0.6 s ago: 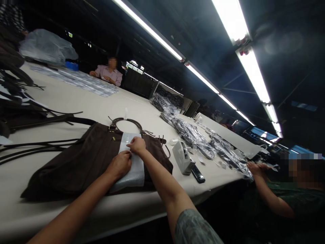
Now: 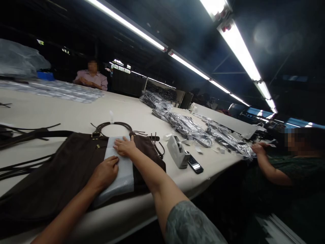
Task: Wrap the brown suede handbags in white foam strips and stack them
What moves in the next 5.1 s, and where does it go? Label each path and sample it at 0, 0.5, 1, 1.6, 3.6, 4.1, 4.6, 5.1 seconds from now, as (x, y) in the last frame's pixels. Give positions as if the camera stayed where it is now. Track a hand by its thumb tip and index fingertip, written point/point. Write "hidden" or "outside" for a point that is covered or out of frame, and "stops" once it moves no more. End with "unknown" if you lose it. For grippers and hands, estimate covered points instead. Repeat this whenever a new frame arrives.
brown suede handbag: (89, 166) (89, 166) (89, 166) (97, 173) (91, 151) (85, 152) (72, 150) (69, 150)
white foam strip: (118, 169) (121, 165) (121, 165) (115, 167) (110, 155) (112, 156) (100, 153) (94, 154)
left hand: (116, 166)/(120, 161) (123, 168)/(123, 160) (127, 191)/(130, 169) (117, 191)/(128, 168) (143, 163)/(133, 148) (150, 164)/(140, 159) (127, 173)/(130, 163) (108, 187)/(128, 180)
right hand: (114, 148)/(114, 146) (170, 165)/(169, 159) (156, 164)/(160, 159) (162, 174)/(160, 166) (150, 177)/(146, 165) (132, 197)/(137, 172) (115, 198)/(123, 173) (127, 182)/(129, 182)

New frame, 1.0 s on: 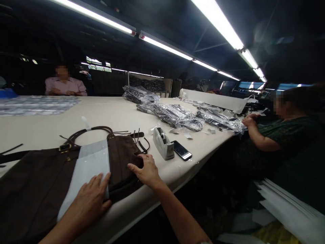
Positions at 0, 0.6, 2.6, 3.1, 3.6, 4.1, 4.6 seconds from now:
brown suede handbag: (71, 178) (75, 185) (58, 166) (50, 169) (35, 170) (30, 171) (52, 169)
white foam strip: (89, 173) (80, 179) (59, 170) (66, 170) (54, 168) (45, 172) (37, 173)
left hand: (104, 198)/(107, 175) (87, 204)/(101, 175) (103, 169)/(92, 154) (116, 167)/(110, 162) (93, 183)/(100, 169) (69, 204)/(97, 190) (104, 196)/(110, 174)
right hand: (130, 164)/(138, 156) (138, 173)/(139, 164) (124, 179)/(116, 169) (98, 208)/(105, 179) (81, 213)/(94, 182) (100, 190)/(101, 190) (106, 198)/(95, 179)

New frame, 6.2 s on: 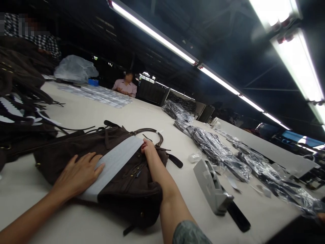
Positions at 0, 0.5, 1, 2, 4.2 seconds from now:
brown suede handbag: (107, 173) (107, 173) (106, 171) (117, 175) (132, 174)
white foam strip: (113, 166) (114, 167) (114, 166) (117, 168) (134, 173)
left hand: (100, 165)/(99, 157) (101, 164)/(100, 157) (100, 166)/(101, 158) (101, 165)/(102, 157) (78, 170)/(68, 174)

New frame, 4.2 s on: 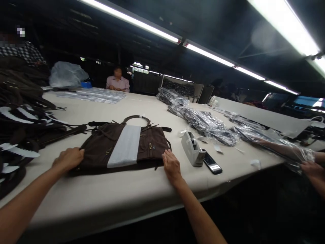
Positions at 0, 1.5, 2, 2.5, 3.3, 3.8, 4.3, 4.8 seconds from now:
brown suede handbag: (124, 146) (128, 139) (129, 138) (130, 140) (129, 133) (140, 115) (142, 112) (142, 112)
white foam strip: (125, 146) (129, 141) (130, 140) (130, 140) (130, 133) (139, 114) (141, 111) (141, 111)
left hand: (84, 147)/(79, 151) (107, 128)/(103, 130) unknown
right hand: (163, 155)/(163, 152) (147, 157)/(145, 146) (147, 156)/(146, 145) (148, 156)/(147, 144) (137, 143)/(132, 139) (142, 120)/(142, 115) (125, 139)/(124, 134) (127, 150)/(120, 149)

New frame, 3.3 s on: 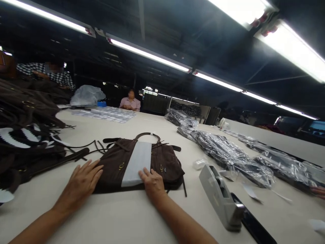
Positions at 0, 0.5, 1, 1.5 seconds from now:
brown suede handbag: (137, 165) (148, 138) (149, 134) (149, 134)
white foam strip: (138, 163) (143, 136) (146, 133) (146, 133)
left hand: (100, 173)/(104, 166) (97, 178)/(107, 169) (64, 162)/(74, 152) outside
right hand: (145, 178)/(139, 171) (152, 144)/(152, 138) (131, 169)/(131, 162) (132, 188)/(123, 187)

